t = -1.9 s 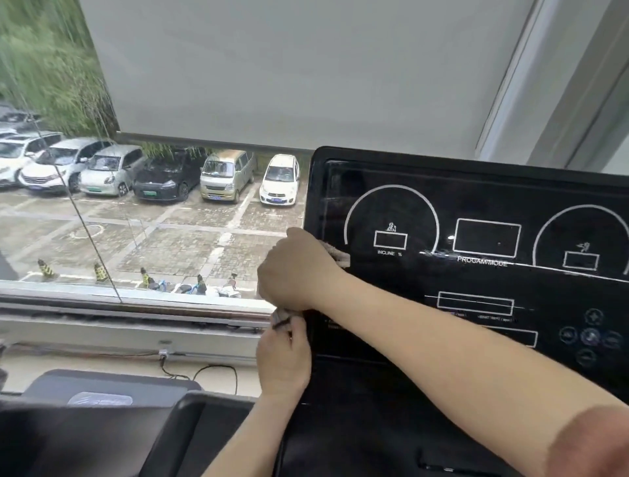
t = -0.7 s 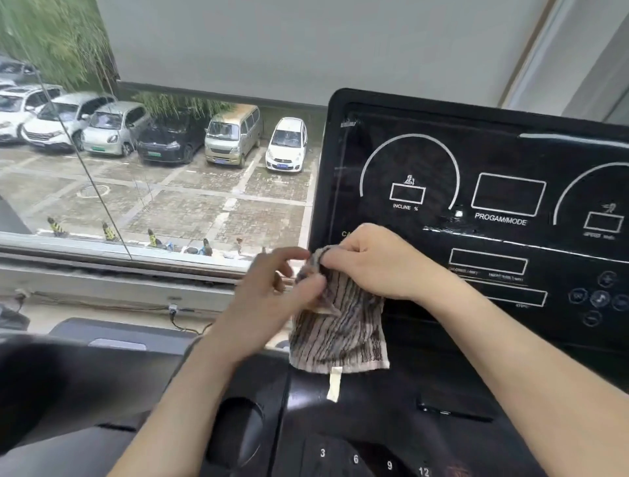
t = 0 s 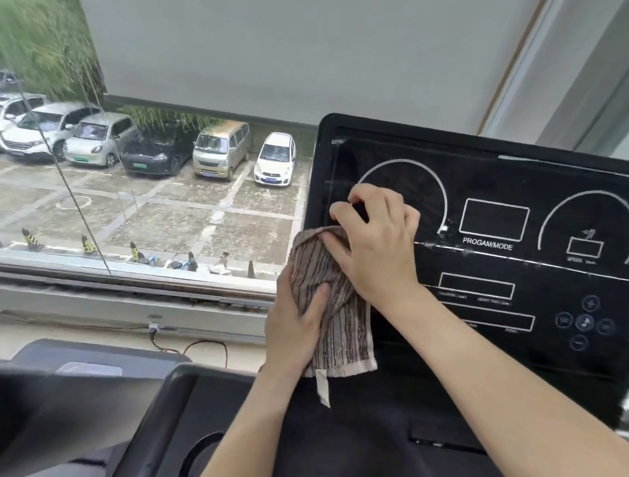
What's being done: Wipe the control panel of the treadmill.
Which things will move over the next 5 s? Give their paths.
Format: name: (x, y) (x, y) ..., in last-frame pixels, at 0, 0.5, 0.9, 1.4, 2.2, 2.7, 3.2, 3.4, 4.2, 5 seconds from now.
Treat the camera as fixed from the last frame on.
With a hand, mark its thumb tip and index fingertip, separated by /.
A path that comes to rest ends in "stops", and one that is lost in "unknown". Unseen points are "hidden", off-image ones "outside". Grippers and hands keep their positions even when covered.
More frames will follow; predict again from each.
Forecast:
striped cleaning cloth: (334, 305) (362, 156) (392, 192) (444, 179) (417, 210) (377, 192) (386, 164) (434, 167) (434, 169) (436, 205)
left hand: (329, 286)/(302, 261) (372, 101)/(351, 120) (416, 130)/(391, 126) (461, 109)/(427, 135) (332, 117)/(325, 113) (313, 146)/(326, 186) (311, 149)/(325, 186) (312, 149)/(323, 190) (311, 151)/(326, 185) (311, 151)/(320, 178)
right hand: (331, 230)/(338, 213) (394, 143)/(426, 102) (401, 166)/(410, 86) (490, 170)/(497, 123) (397, 138)/(408, 134) (348, 110)/(358, 105) (326, 104)/(340, 142) (376, 104)/(414, 128) (373, 93)/(382, 140) (358, 177)/(380, 130)

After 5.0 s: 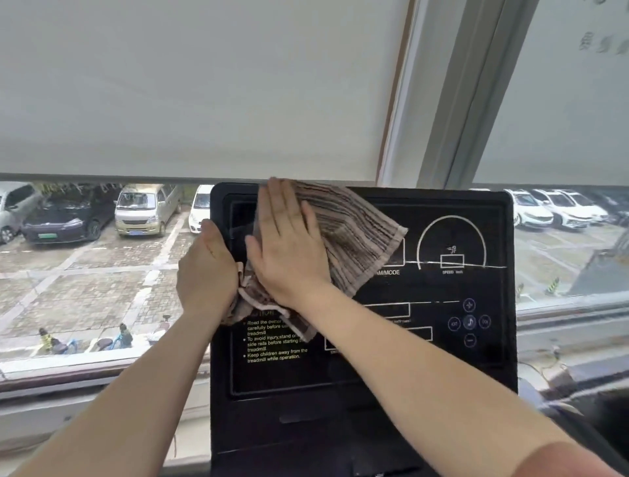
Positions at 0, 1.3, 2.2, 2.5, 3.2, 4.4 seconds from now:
striped cleaning cloth: (329, 248) (303, 366) (415, 279) (379, 346) (498, 238) (503, 396)
left hand: (204, 219)/(224, 238) (202, 223)/(225, 251) (234, 256)/(213, 236) (332, 327)/(330, 286) (460, 236)/(457, 210) (488, 383)/(492, 347)
right hand: (255, 234)/(268, 190) (269, 360)/(263, 313) (392, 252)/(415, 219) (350, 339)/(342, 300) (447, 215)/(447, 189) (494, 342)/(508, 320)

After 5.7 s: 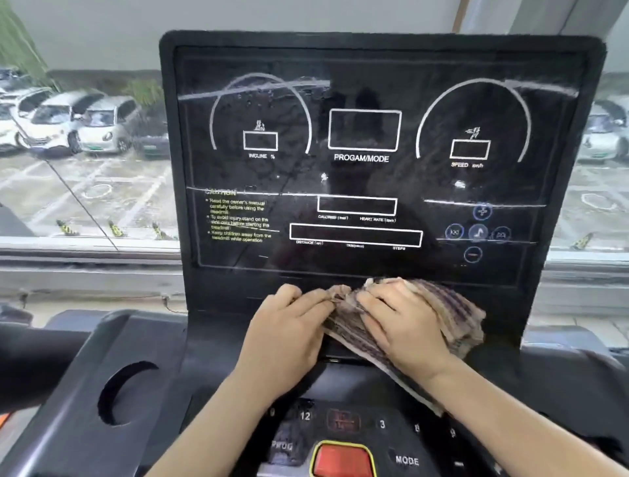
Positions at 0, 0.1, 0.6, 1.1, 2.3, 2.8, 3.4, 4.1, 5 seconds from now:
striped cleaning cloth: (408, 329) (372, 326) (442, 352) (349, 332) (269, 213) (225, 152) (192, 134) (244, 99) (326, 176)
left hand: (314, 321)/(328, 305) (291, 315)/(299, 301) (397, 308)/(396, 308) (269, 305)/(269, 297) (194, 225)/(178, 199) (189, 238)/(215, 241) (177, 224)/(204, 236) (175, 236)/(195, 242) (321, 242)/(334, 214)
right hand: (356, 302)/(355, 295) (322, 299)/(322, 295) (436, 315)/(426, 300) (309, 308)/(305, 301) (250, 204)/(240, 161) (203, 142)/(197, 91) (141, 84)/(169, 85) (185, 17)/(218, 42) (324, 174)/(326, 121)

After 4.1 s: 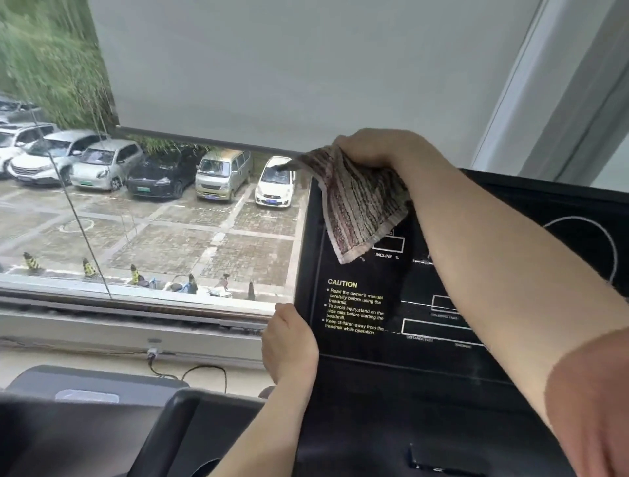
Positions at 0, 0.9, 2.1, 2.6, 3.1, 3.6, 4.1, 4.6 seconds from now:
striped cleaning cloth: (359, 199) (450, 280) outside outside outside outside (505, 429) (409, 414)
left hand: (276, 316)/(294, 323) (457, 346)/(460, 317) outside outside outside/(389, 450) (522, 474)/(519, 449) (468, 402)/(467, 400) (393, 401)/(388, 387)
right hand: (333, 136)/(340, 151) (440, 276)/(444, 231) outside/(495, 476) outside (432, 467)/(414, 448) (578, 456)/(551, 433) (509, 406)/(497, 400) (437, 394)/(428, 394)

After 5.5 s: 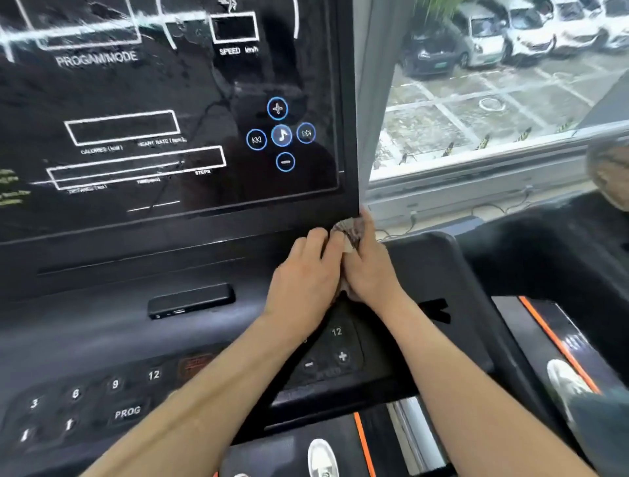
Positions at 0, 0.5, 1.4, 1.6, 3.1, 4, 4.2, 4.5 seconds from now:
striped cleaning cloth: (347, 246) (369, 349) (118, 411) (49, 411) (42, 407) (124, 338) (223, 356) (188, 342)
left hand: (324, 272)/(326, 241) (336, 366)/(341, 339) (76, 464)/(86, 401) outside/(6, 408) (26, 408)/(21, 372) (131, 337)/(129, 296) (215, 350)/(225, 316) (163, 318)/(162, 294)
right hand: (340, 245)/(357, 211) (364, 362)/(366, 323) (108, 450)/(143, 386) (2, 463)/(16, 406) (35, 460)/(51, 393) (153, 360)/(152, 345) (243, 354)/(232, 343) (226, 325)/(218, 312)

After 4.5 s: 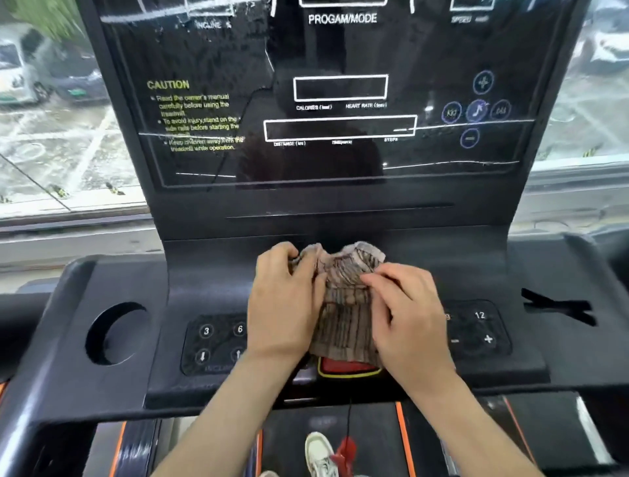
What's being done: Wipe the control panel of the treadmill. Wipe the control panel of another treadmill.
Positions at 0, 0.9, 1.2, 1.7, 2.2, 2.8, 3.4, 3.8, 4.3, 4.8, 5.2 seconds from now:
striped cleaning cloth: (344, 300) (336, 245) (386, 241) (357, 237) (187, 315) outside hidden hidden hidden hidden hidden
left hand: (323, 274)/(318, 253) (304, 216)/(295, 211) (349, 216)/(350, 217) (324, 214)/(326, 212) (133, 331)/(131, 347) outside unknown
right hand: (384, 290)/(373, 277) (342, 221)/(346, 216) (394, 206)/(389, 206) (351, 218)/(358, 217) (155, 318)/(159, 316) outside unknown

